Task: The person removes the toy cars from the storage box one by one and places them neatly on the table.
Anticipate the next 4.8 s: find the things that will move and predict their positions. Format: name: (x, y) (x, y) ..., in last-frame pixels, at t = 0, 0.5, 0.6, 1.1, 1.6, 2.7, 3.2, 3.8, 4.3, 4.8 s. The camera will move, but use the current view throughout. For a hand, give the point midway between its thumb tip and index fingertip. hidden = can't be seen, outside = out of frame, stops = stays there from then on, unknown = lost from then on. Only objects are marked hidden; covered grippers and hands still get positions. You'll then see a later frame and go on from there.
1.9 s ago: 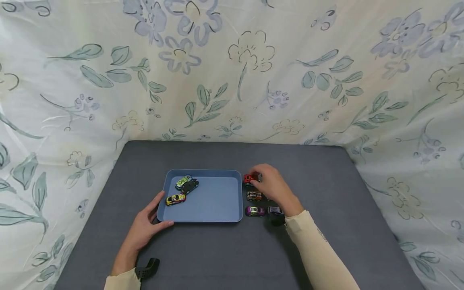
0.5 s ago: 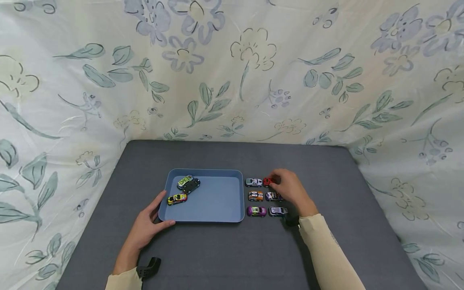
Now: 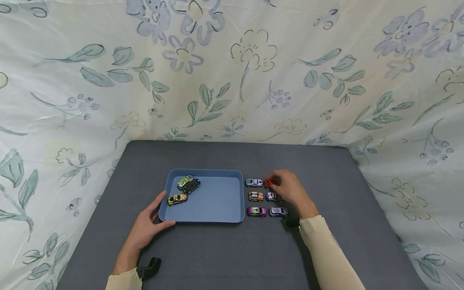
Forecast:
lime-yellow toy car with black underside: (191, 186) (191, 186) (191, 186) (191, 186) (191, 186) (191, 186) (193, 192) (197, 193) (199, 188) (200, 187)
right hand: (271, 185) (268, 179) (264, 178) (242, 178) (219, 182) (192, 186) (194, 193) (198, 192) (199, 188) (202, 188)

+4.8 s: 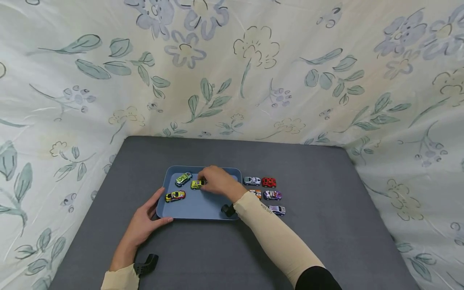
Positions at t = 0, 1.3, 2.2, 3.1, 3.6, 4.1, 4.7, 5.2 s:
lime-yellow toy car with black underside: (198, 184) (221, 177) (239, 170) (261, 169) (267, 172) (273, 172) (280, 173) (283, 176)
right hand: (201, 186) (224, 178) (241, 171) (264, 171) (270, 173) (277, 173) (284, 175) (287, 177)

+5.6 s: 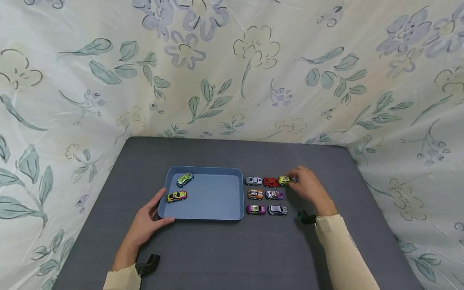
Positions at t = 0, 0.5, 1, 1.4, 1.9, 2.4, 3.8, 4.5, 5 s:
right hand: (290, 180) (291, 182) (291, 183) (288, 178) (274, 173) (253, 173) (202, 185) (189, 191) (182, 194)

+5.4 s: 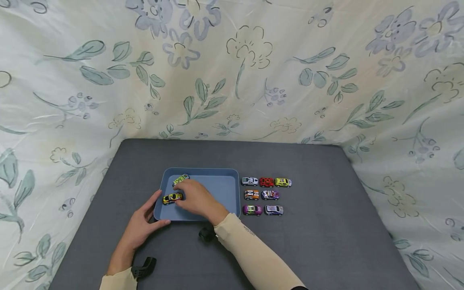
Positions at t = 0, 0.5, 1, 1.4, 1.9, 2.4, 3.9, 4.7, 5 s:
yellow toy car with black and red markings: (173, 198) (172, 198) (173, 198) (177, 196) (186, 193) (193, 190) (249, 182) (277, 185) (282, 189)
right hand: (174, 197) (172, 197) (174, 198) (179, 196) (188, 193) (195, 190) (252, 184) (280, 185) (287, 190)

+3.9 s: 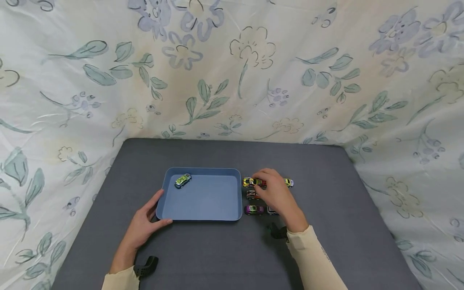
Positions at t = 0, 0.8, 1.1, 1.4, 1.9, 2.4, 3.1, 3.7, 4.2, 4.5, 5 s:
yellow toy car with black and red markings: (252, 182) (280, 184) (285, 188) (289, 190) (289, 193) stops
right hand: (255, 183) (283, 185) (289, 190) (294, 190) (295, 194) (295, 196) (268, 184) (239, 182) (223, 184) (215, 184) (206, 180)

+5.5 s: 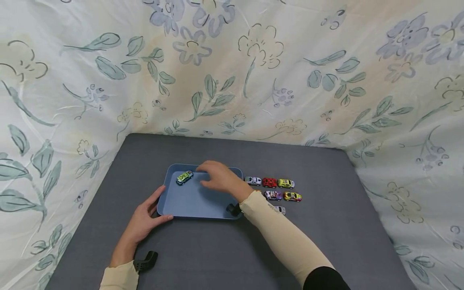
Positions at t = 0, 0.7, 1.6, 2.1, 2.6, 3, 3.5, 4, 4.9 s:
green toy car: (184, 177) (184, 177) (185, 178) (186, 182) (191, 182) (197, 181) (207, 180) (219, 184) (241, 189)
right hand: (199, 177) (189, 178) (186, 178) (188, 183) (192, 182) (198, 182) (208, 183) (221, 185) (243, 191)

